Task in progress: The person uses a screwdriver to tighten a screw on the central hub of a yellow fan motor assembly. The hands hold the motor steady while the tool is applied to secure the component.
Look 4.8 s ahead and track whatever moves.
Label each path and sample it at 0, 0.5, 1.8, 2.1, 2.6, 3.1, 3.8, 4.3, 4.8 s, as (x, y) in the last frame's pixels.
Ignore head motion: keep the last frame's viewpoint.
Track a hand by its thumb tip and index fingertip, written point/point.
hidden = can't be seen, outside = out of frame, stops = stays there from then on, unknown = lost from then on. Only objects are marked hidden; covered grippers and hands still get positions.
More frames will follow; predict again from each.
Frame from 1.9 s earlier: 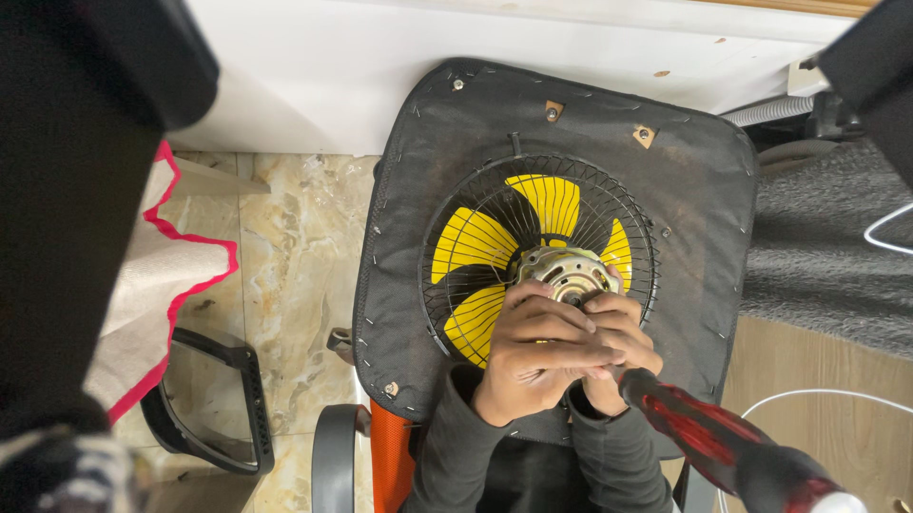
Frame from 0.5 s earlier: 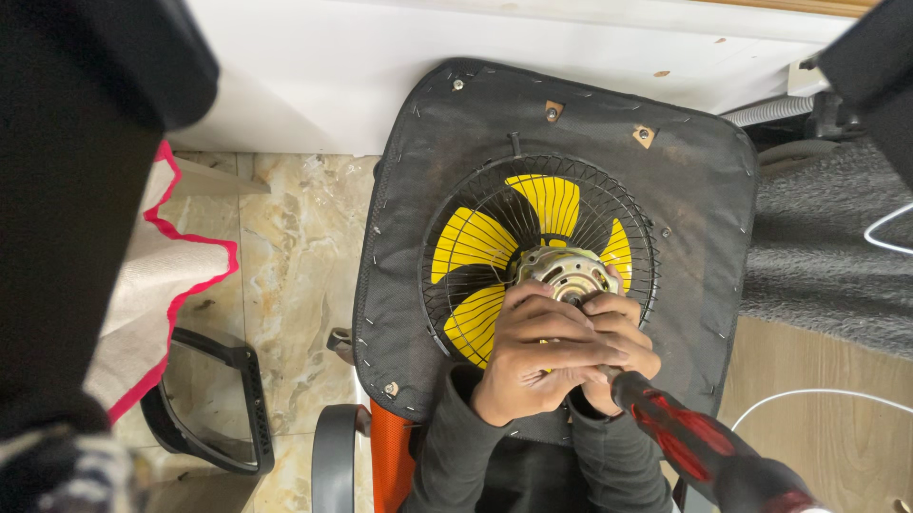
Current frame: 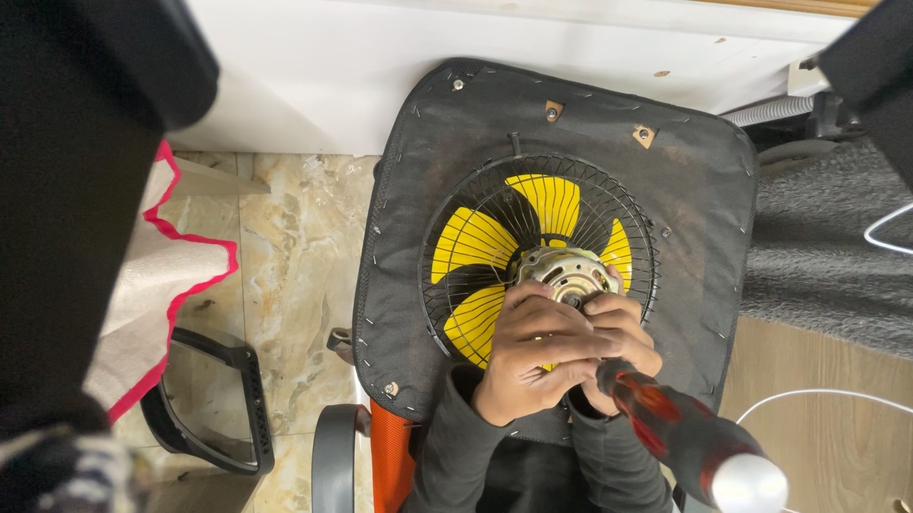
red and black screwdriver: (669, 422) (710, 421) (685, 430) (698, 435) (685, 449) (723, 437) (718, 433) (714, 437) (713, 440)
right hand: (574, 363)/(573, 335) (569, 341)/(574, 332) (578, 357)/(571, 327) (576, 350)/(578, 330) (568, 366)/(570, 327) (566, 342)/(568, 334) (568, 340)/(572, 337) (572, 348)/(569, 335) (572, 352)/(572, 335)

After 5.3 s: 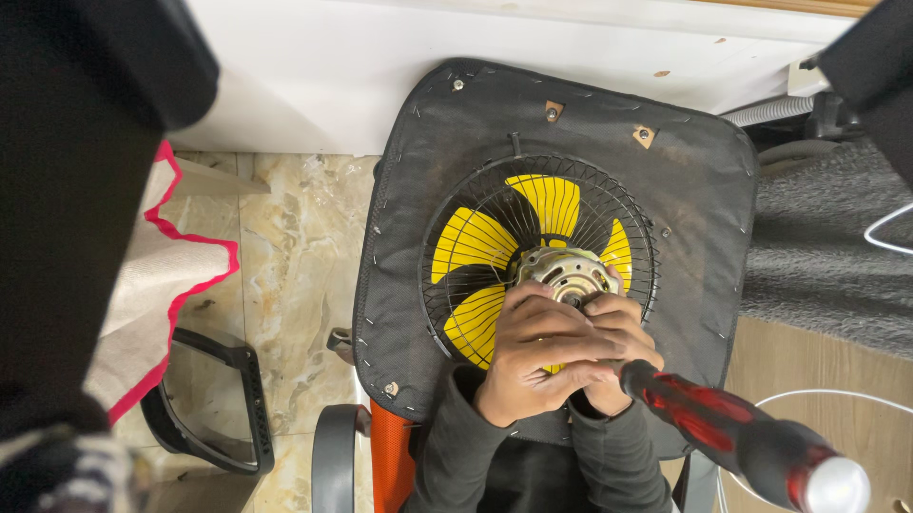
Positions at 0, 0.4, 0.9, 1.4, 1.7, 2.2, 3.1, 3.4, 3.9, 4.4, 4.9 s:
red and black screwdriver: (715, 423) (727, 431) (692, 428) (719, 441) (688, 447) (714, 445) (680, 430) (702, 431) (698, 430) (717, 442) (721, 441)
right hand: (580, 360)/(573, 330) (577, 344)/(576, 336) (577, 349)/(572, 331) (589, 373)/(572, 336) (570, 349)/(571, 334) (584, 366)/(575, 332) (578, 366)/(576, 331) (574, 359)/(574, 325) (570, 341)/(570, 328) (575, 351)/(573, 334) (580, 362)/(570, 326)

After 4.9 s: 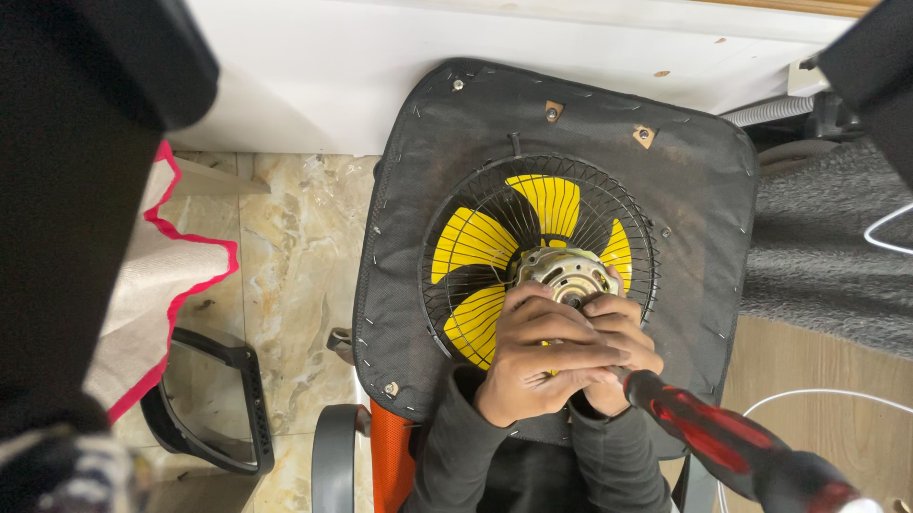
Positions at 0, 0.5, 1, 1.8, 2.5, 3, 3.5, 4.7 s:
red and black screwdriver: (722, 440) (682, 427) (682, 434) (716, 446) (714, 441) (692, 448) (718, 445) (719, 445)
right hand: (581, 361)/(571, 326) (574, 354)/(573, 330) (574, 368)/(576, 329) (592, 371)/(574, 334) (576, 343)/(576, 333) (574, 368)/(568, 338) (579, 357)/(567, 327) (589, 371)/(573, 330)

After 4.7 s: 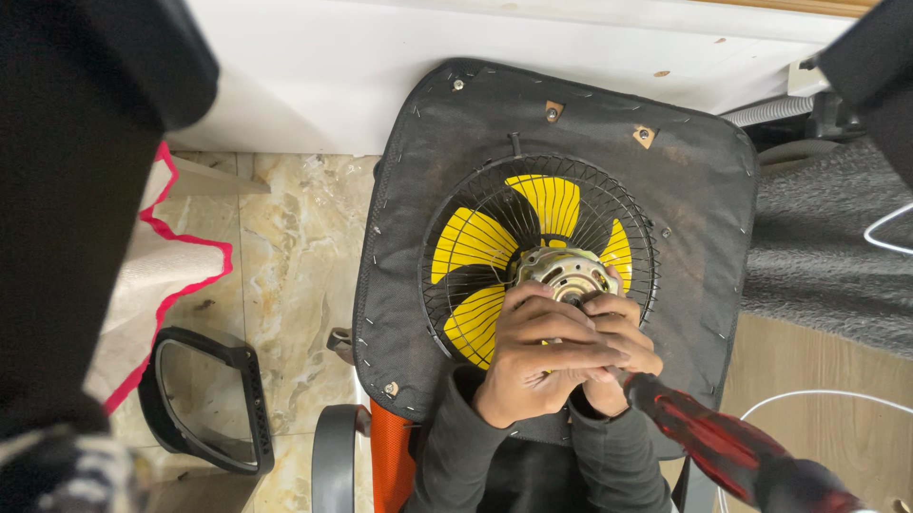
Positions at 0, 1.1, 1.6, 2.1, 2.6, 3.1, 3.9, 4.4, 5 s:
red and black screwdriver: (719, 445) (674, 436) (687, 443) (708, 444) (719, 436) (712, 434) (718, 446) (686, 450) (730, 439)
right hand: (589, 370)/(573, 329) (575, 362)/(570, 331) (579, 358)/(572, 331) (575, 350)/(573, 334) (578, 357)/(579, 334) (573, 331)/(575, 330) (572, 347)/(575, 328) (570, 359)/(572, 334) (578, 350)/(573, 333)

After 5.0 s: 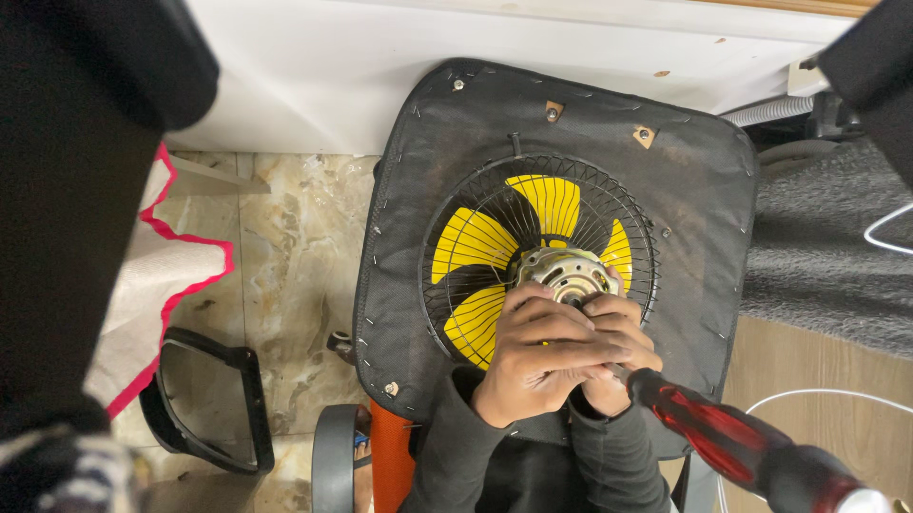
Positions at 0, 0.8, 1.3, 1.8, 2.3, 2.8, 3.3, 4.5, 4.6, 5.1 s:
red and black screwdriver: (728, 436) (708, 459) (705, 457) (695, 454) (701, 463) (703, 459) (707, 465) (693, 453) (686, 444) (658, 420)
left hand: (608, 365)/(622, 352) (609, 384)/(619, 365) (608, 382)/(613, 365) (609, 384)/(615, 366) (610, 383)/(614, 367) (607, 379)/(613, 365) (614, 382)/(616, 367) (605, 376)/(612, 364) (605, 371)/(610, 359) (601, 361)/(608, 352)
right hand: (577, 348)/(572, 331) (580, 356)/(579, 343) (576, 362)/(580, 343) (572, 367)/(573, 337) (571, 365)/(572, 336) (577, 365)/(574, 336) (570, 357)/(579, 342) (573, 364)/(567, 331) (577, 368)/(569, 332) (574, 356)/(574, 333)

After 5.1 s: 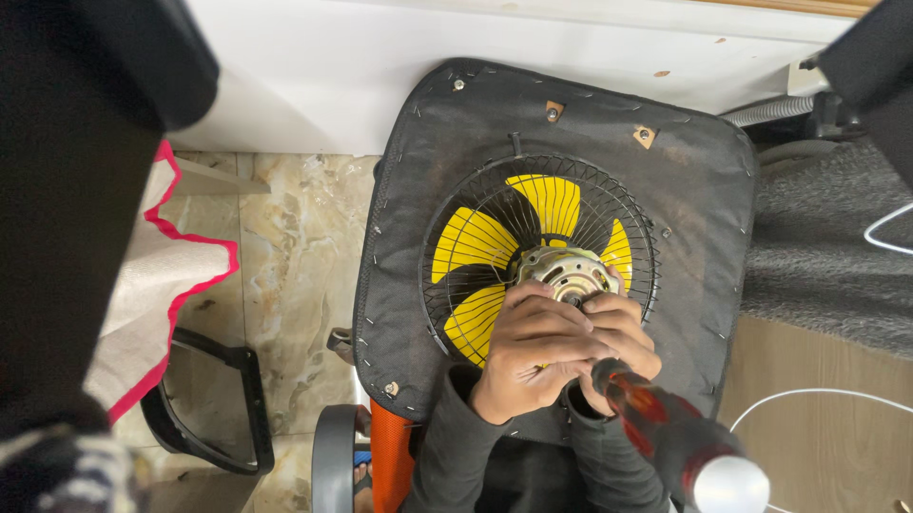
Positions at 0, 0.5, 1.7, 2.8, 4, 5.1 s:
red and black screwdriver: (659, 420) (689, 401) (738, 428) (634, 425) (719, 424) (702, 427)
left hand: (602, 362)/(608, 353) (596, 356)/(604, 350) (615, 371)/(623, 354) (581, 355)/(594, 350) (602, 363)/(607, 349) (592, 359)/(605, 352)
right hand: (574, 357)/(574, 333) (566, 328)/(571, 324) (583, 356)/(589, 345) (556, 359)/(566, 337) (570, 350)/(573, 333) (576, 361)/(572, 338)

